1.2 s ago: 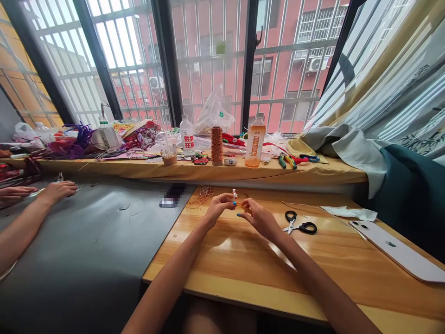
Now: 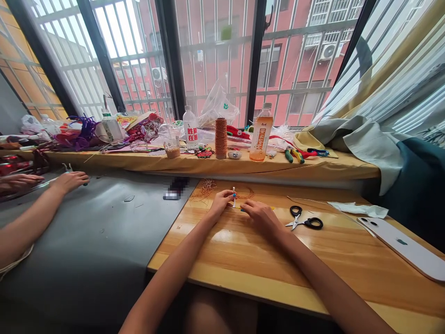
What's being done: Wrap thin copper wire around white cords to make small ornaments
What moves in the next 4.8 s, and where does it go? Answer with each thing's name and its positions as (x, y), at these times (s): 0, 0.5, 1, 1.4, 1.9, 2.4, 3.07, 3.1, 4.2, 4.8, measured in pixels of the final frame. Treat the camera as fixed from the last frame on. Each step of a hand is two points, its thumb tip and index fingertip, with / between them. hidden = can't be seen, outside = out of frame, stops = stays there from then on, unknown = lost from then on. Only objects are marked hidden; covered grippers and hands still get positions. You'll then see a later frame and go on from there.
small knotted white cord ornament: (234, 198) (234, 199) (235, 200) (234, 192) (234, 194) (248, 206) (256, 194) (256, 194) (241, 192) (235, 190)
yellow tweezers: (243, 207) (248, 201) (253, 196) (247, 195) (250, 192) (253, 197) (264, 204) (264, 204) hidden (264, 197)
left hand: (237, 195)/(237, 195) (237, 194)/(236, 192) (229, 208)/(224, 206) (231, 198)/(230, 200) (240, 202)/(238, 203) (239, 210)/(242, 212) (250, 206)/(250, 203) (250, 205)/(249, 202) (246, 202)/(243, 202) (238, 199)/(238, 201)
right hand: (248, 213)/(242, 212) (246, 211)/(239, 208) (253, 200)/(251, 198) (245, 202)/(244, 198) (250, 199)/(248, 197) (254, 200)/(252, 200) (251, 198)/(256, 205) (251, 198)/(256, 205) (249, 197)/(250, 190) (250, 203)/(244, 199)

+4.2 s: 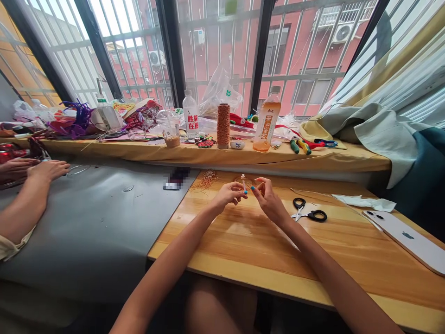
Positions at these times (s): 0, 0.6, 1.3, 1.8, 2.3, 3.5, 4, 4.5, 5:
small knotted white cord ornament: (244, 183) (237, 180) (238, 182) (238, 183) (238, 182) (239, 183) (247, 187) (247, 197) (244, 188)
left hand: (249, 193)/(246, 193) (240, 190)/(241, 192) (242, 191)/(242, 193) (241, 193)/(242, 194) (240, 192)/(242, 193) (245, 194)/(244, 194) (251, 199)/(248, 194) (247, 198)/(250, 196) (245, 194)/(246, 196)
right hand: (252, 189)/(253, 181) (253, 194)/(247, 190) (255, 194)/(249, 192) (255, 196)/(249, 193) (255, 195)/(248, 189) (253, 194)/(251, 197) (255, 194)/(254, 201) (252, 196)/(257, 206) (250, 199)/(250, 197)

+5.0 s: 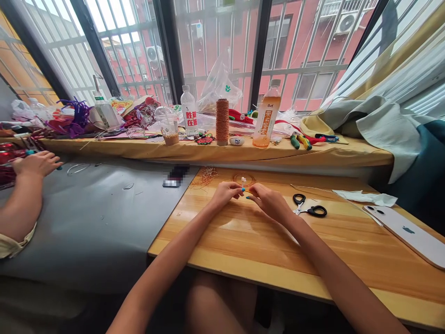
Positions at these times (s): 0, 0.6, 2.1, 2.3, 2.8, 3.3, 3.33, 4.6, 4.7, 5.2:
small knotted white cord ornament: (243, 185) (240, 190) (236, 193) (235, 190) (240, 201) hidden hidden (243, 190) stops
yellow tweezers: hidden hidden (261, 198) (261, 197) (257, 197) (252, 196) (252, 196) (255, 192) stops
left hand: (244, 191)/(245, 193) (240, 183)/(241, 181) (237, 184)/(239, 184) (234, 180)/(236, 182) (232, 181)/(233, 180) (238, 204)/(241, 207) (237, 203)/(240, 205) (237, 189)/(235, 190) (238, 189)/(236, 190) (235, 187)/(244, 184)
right hand: (250, 195)/(250, 193) (251, 197)/(250, 199) (246, 203)/(245, 207) (244, 200)/(244, 201) (252, 192)/(253, 193) (249, 199)/(250, 201) (250, 198)/(251, 201) (248, 195)/(254, 200) (248, 195)/(255, 202) (248, 194)/(251, 200)

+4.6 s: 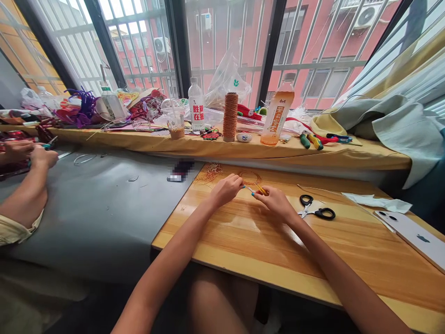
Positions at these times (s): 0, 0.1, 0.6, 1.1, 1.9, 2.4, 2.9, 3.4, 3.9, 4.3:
left hand: (243, 187)/(241, 187) (244, 187)/(242, 188) (242, 185)/(251, 183) (244, 188)/(245, 188) (245, 186)/(250, 183) (248, 188)/(244, 188) (247, 184)/(252, 183) (250, 187)/(252, 185) (250, 188)/(252, 188) (249, 186)/(252, 184)

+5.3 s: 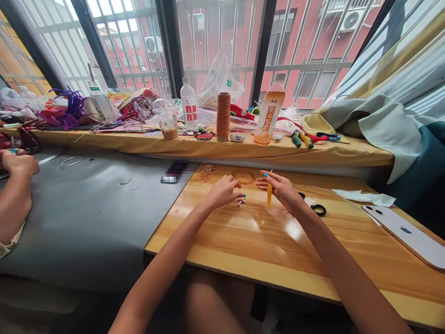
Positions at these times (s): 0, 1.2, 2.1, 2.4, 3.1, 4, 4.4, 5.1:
small knotted white cord ornament: (241, 200) (244, 201) (245, 200) (244, 201) hidden (246, 188) stops
left hand: (243, 193)/(241, 190) (240, 197)/(245, 202) (241, 199)/(245, 204) (241, 198)/(246, 202) (241, 198)/(244, 201) (244, 190)/(242, 187) stops
right hand: (265, 177)/(260, 173) (249, 190)/(251, 194) (250, 189)/(251, 193) (250, 189)/(251, 193) (252, 186)/(253, 191) (252, 187)/(254, 183) (252, 187)/(254, 185) (254, 187)/(254, 188)

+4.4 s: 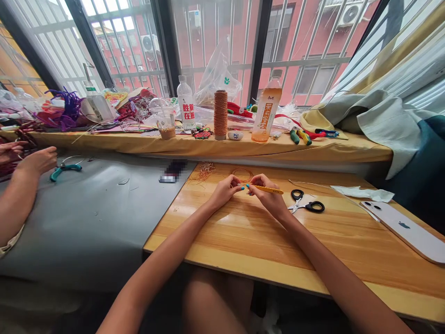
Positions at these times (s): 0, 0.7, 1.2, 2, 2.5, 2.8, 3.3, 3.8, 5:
yellow tweezers: (268, 189) (267, 191) (265, 193) (261, 200) (259, 200) (279, 188) (281, 185) (277, 185) (268, 186)
left hand: (244, 188)/(241, 185) (241, 187)/(244, 185) (240, 190)/(243, 192) (239, 191)/(242, 192) (239, 189)/(242, 192) (241, 187)/(242, 183) (233, 189)/(245, 181) (240, 193)/(251, 187) (244, 196)/(249, 194)
right hand: (249, 185)/(252, 183) (251, 185)/(252, 186) (249, 188)/(250, 189) (248, 193)/(250, 198) (245, 193)/(248, 197) (260, 181)/(262, 182) (267, 183)/(266, 181) (265, 182)/(263, 181) (256, 185)/(254, 183)

